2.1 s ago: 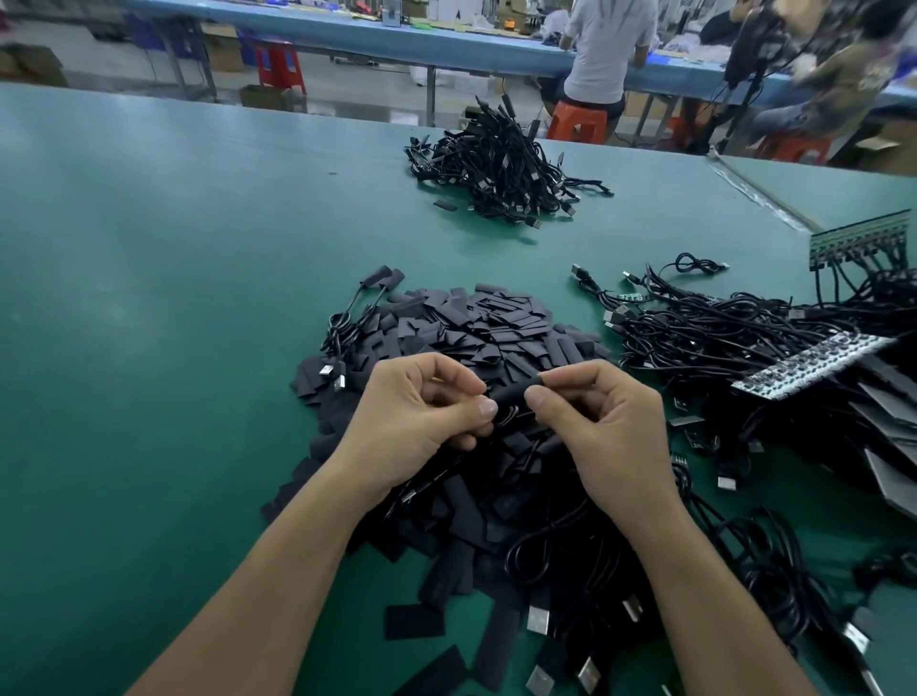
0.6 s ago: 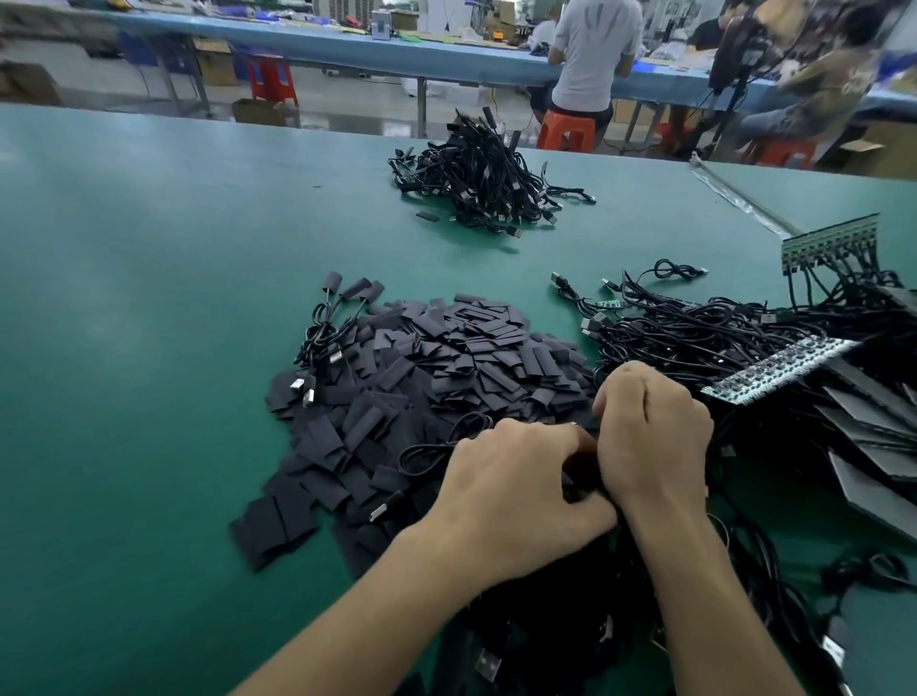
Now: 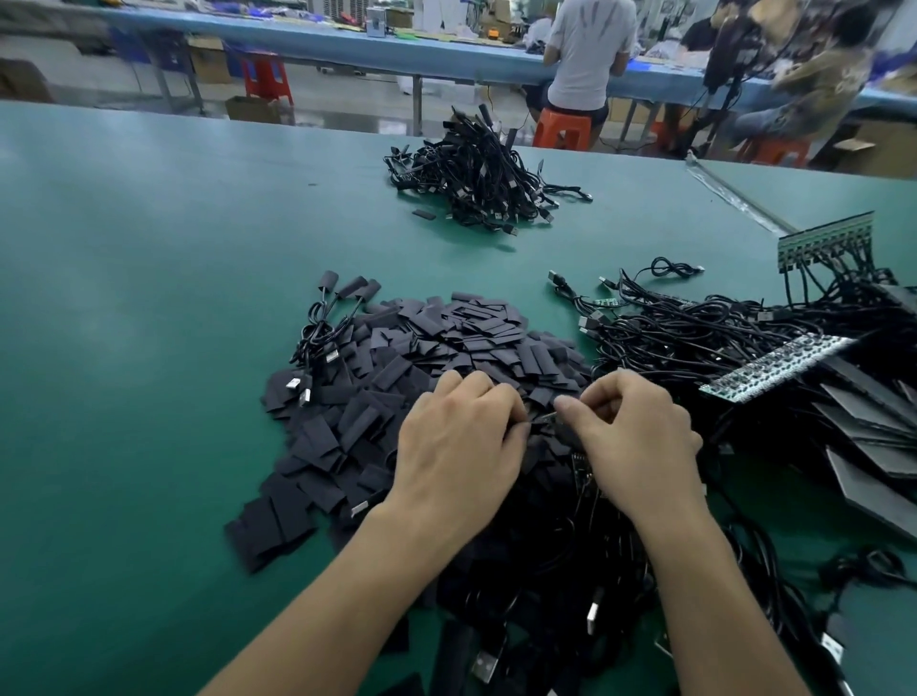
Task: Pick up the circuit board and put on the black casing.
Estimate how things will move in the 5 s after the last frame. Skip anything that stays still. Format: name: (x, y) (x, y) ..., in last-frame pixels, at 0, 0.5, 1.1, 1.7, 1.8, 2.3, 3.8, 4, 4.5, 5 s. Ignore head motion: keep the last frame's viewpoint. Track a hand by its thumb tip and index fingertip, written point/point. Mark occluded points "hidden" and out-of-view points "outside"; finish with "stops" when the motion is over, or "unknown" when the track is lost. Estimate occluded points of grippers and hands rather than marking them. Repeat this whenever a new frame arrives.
small circuit board with cable: (543, 418) (498, 385) (480, 388) (480, 388) (485, 389) (485, 394) (480, 419) (479, 423) (478, 426) (472, 430)
black casing sleeve: hidden hidden hidden (498, 394) (497, 404) (505, 421) (516, 421) (515, 426) (513, 428) (507, 430)
left hand: (530, 415)/(521, 416) (484, 387)/(482, 400) (466, 402)/(475, 396) (473, 405)/(481, 402) (477, 397)/(483, 406) (467, 406)/(482, 407) (449, 405)/(475, 408) (452, 409)/(475, 413) (455, 414)/(473, 411) (460, 414)/(455, 423)
right hand: (553, 388)/(580, 406) (551, 385)/(550, 366) (533, 395)/(551, 370) (522, 385)/(514, 380) (509, 398)/(504, 389) (482, 431)/(481, 398) (489, 435)/(498, 402) (490, 441)/(496, 411) (484, 447)/(490, 413) (480, 444)/(484, 411)

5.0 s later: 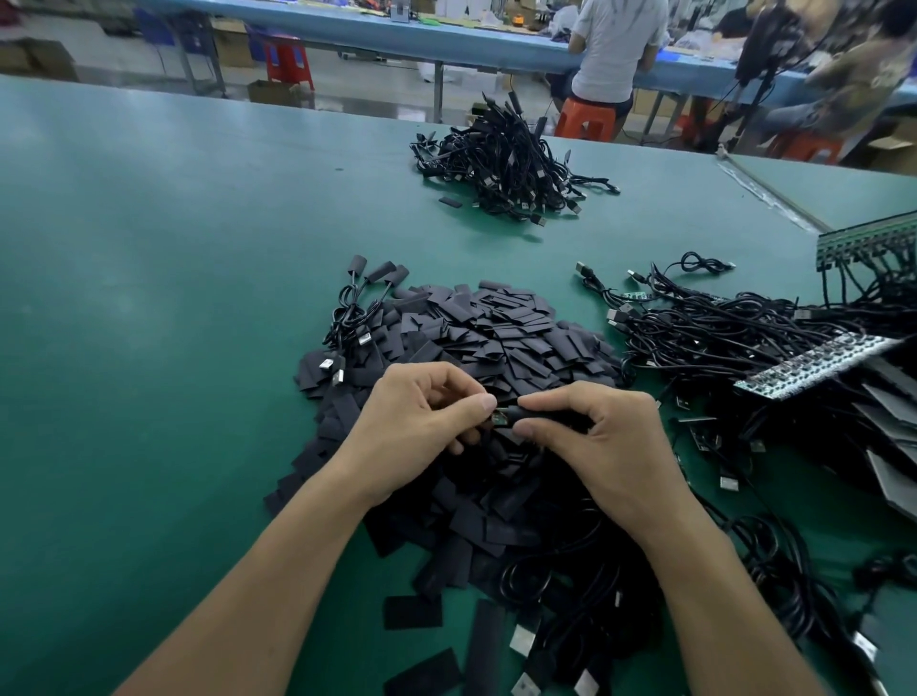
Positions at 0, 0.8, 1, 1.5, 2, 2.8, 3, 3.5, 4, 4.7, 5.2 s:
small circuit board with cable: (500, 418) (496, 417) (497, 417) (500, 419) (500, 420) (488, 402) (493, 403) (361, 225) (369, 274) stops
black casing sleeve: (540, 418) (531, 416) (532, 417) (533, 417) (530, 421) (505, 390) (509, 395) (369, 213) (372, 269) stops
circuit board strip with cables: hidden hidden hidden hidden hidden hidden hidden hidden hidden (582, 439) (556, 436)
left hand: (493, 400)/(488, 409) (487, 419)/(476, 407) (492, 420)/(483, 404) (493, 421)/(475, 407) (494, 422)/(479, 409) (480, 407)/(458, 399) (484, 408)/(467, 402) (379, 235)/(371, 214) (531, 409)/(536, 410) (567, 424)/(570, 414) (544, 406)/(543, 409)
right hand: (512, 431)/(517, 398) (507, 433)/(509, 399) (509, 428)/(509, 401) (510, 427)/(507, 403) (505, 436)/(505, 403) (510, 410)/(518, 362) (519, 397)/(527, 371) (554, 385)/(549, 398) (637, 393)/(618, 415) (583, 354)/(571, 370) (547, 415)/(548, 414)

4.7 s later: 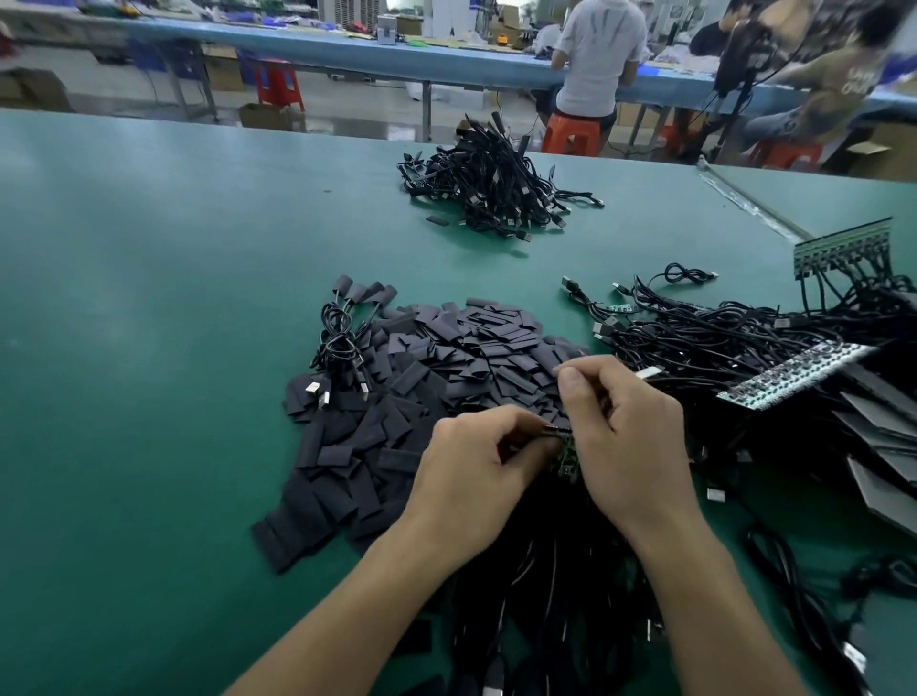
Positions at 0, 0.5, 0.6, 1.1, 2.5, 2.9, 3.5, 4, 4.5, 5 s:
small circuit board with cable: hidden (523, 436) (522, 437) (515, 451) (485, 385) (481, 395) (477, 396) (488, 409) (490, 428) (485, 437)
black casing sleeve: hidden hidden hidden hidden hidden (511, 407) (513, 427) (529, 411) (525, 428) (519, 439)
circuit board strip with cables: (567, 456) (541, 455) (538, 453) (534, 460) hidden hidden hidden hidden hidden hidden
left hand: (553, 442)/(555, 432) (529, 425)/(527, 428) (528, 424)/(526, 429) (522, 416)/(526, 428) (476, 393)/(490, 381) (471, 409)/(490, 386) (483, 416)/(474, 401) (477, 410)/(489, 417) (481, 414)/(494, 425) (481, 420)/(492, 430)
right hand: (566, 372)/(554, 388) (531, 435)/(533, 433) (530, 432)/(530, 435) (526, 425)/(519, 441) (572, 381)/(568, 360) (520, 403)/(526, 394) (489, 441)/(493, 404) (515, 422)/(524, 392) (507, 442)/(508, 412) (495, 454)/(499, 428)

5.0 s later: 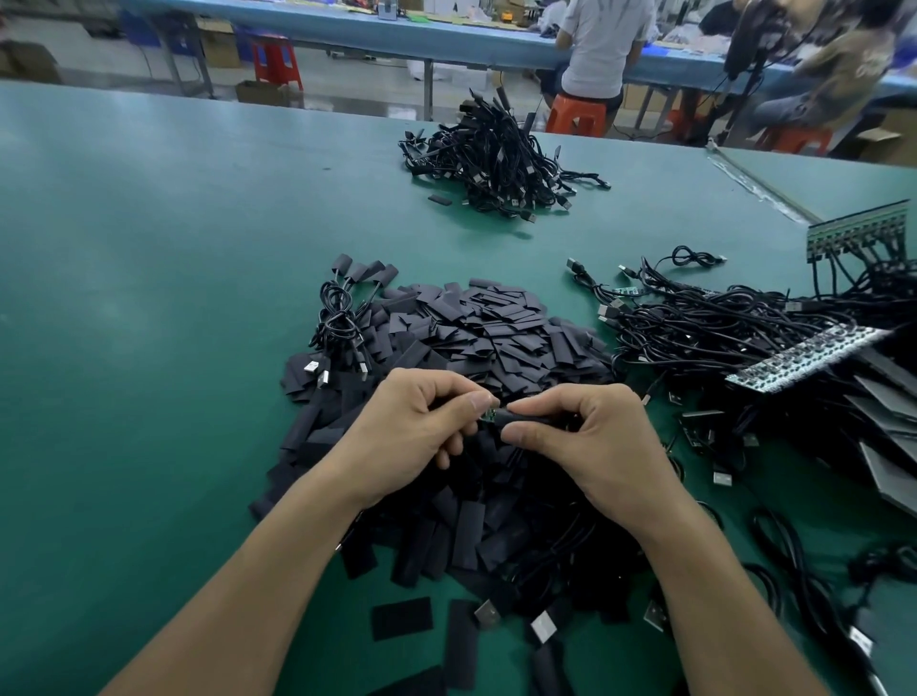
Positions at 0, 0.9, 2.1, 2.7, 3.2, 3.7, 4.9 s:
small circuit board with cable: (489, 416) (488, 414) (475, 383) (473, 381) (362, 236) (382, 265) (382, 265)
black casing sleeve: (524, 418) (523, 412) (498, 374) (494, 376) (437, 315) (385, 260) (385, 260)
left hand: (484, 399)/(495, 410) (476, 406)/(486, 409) (464, 388)/(468, 390) (465, 388)/(463, 385) (358, 228)/(360, 212) (554, 420)/(548, 426) (502, 346)/(502, 345)
right hand: (498, 433)/(503, 408) (499, 423)/(503, 392) (505, 404)/(520, 355) (521, 383)/(520, 373) (596, 388)/(593, 400) (611, 384)/(614, 413) (587, 433)/(616, 401)

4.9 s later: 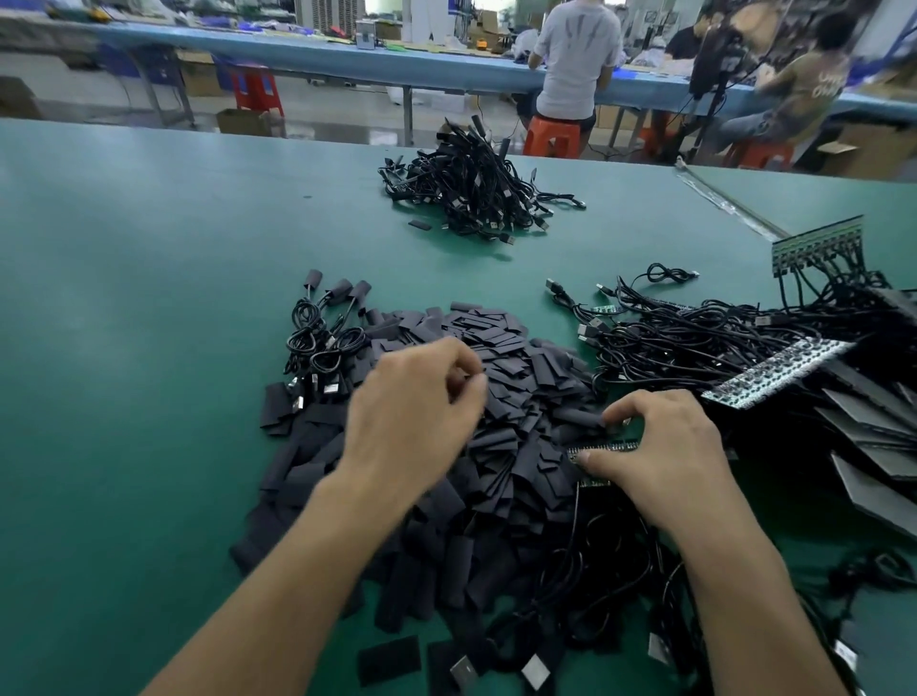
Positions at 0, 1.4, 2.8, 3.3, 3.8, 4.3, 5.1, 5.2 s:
small circuit board with cable: hidden (522, 422) (467, 395) (484, 408) (482, 423) (485, 428) (477, 408) (481, 408)
black casing sleeve: hidden hidden hidden (505, 418) (510, 434) (515, 434) (534, 428) (522, 418)
circuit board strip with cables: (602, 459) (542, 460) hidden hidden hidden hidden hidden hidden
left hand: (481, 374)/(481, 372) (533, 442)/(522, 446) (455, 404)/(468, 375) (490, 428)/(494, 433) (480, 433)/(494, 454) (480, 427)/(488, 446) (472, 432)/(481, 427) (490, 435)/(488, 429)
right hand: (570, 455)/(596, 422) (531, 420)/(525, 436) (557, 415)/(555, 404) (514, 418)/(529, 402) (483, 455)/(485, 410) (488, 448)/(490, 416) (520, 442)/(545, 432) (516, 423)/(545, 419)

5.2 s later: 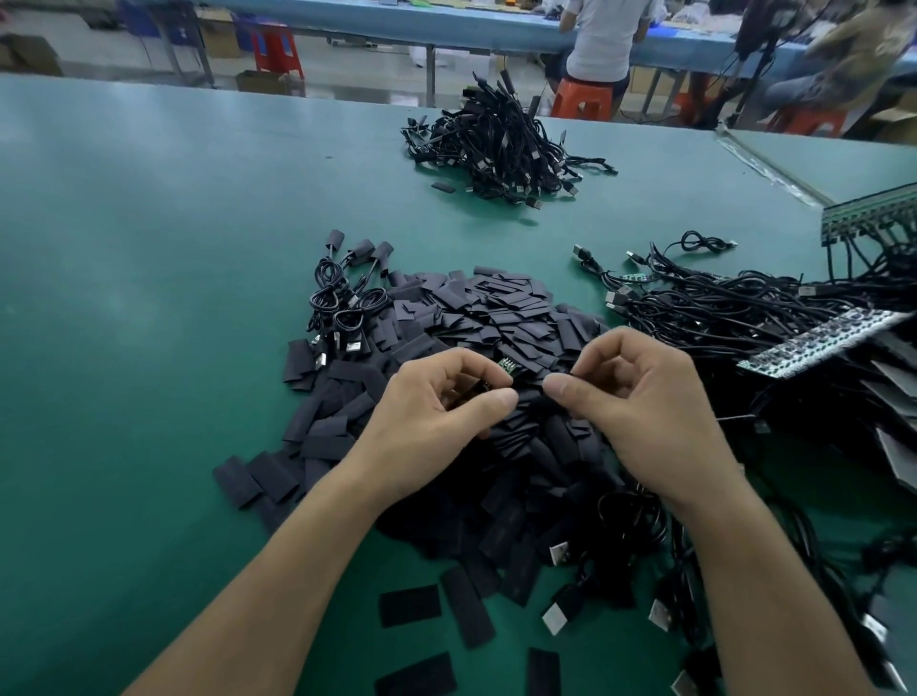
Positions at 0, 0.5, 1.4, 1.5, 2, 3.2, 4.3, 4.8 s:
small circuit board with cable: (507, 367) (509, 375) (510, 383) (512, 387) (509, 401) (495, 412) (488, 410) (491, 400)
black casing sleeve: (549, 379) (532, 409) (557, 387) (555, 387) (548, 404) (531, 409) (522, 410) (506, 384)
left hand: (516, 394)/(513, 388) (512, 401)/(509, 389) (483, 376)/(512, 373) (486, 377)/(514, 375) (488, 385)/(513, 388) (482, 415)/(478, 418) (477, 415)/(473, 418) (481, 413)/(449, 393)
right hand: (542, 383)/(573, 380) (503, 435)/(506, 398) (538, 399)/(542, 374) (540, 398)/(547, 376) (533, 429)/(530, 394) (506, 427)/(503, 393) (497, 424)/(493, 389) (506, 396)/(517, 357)

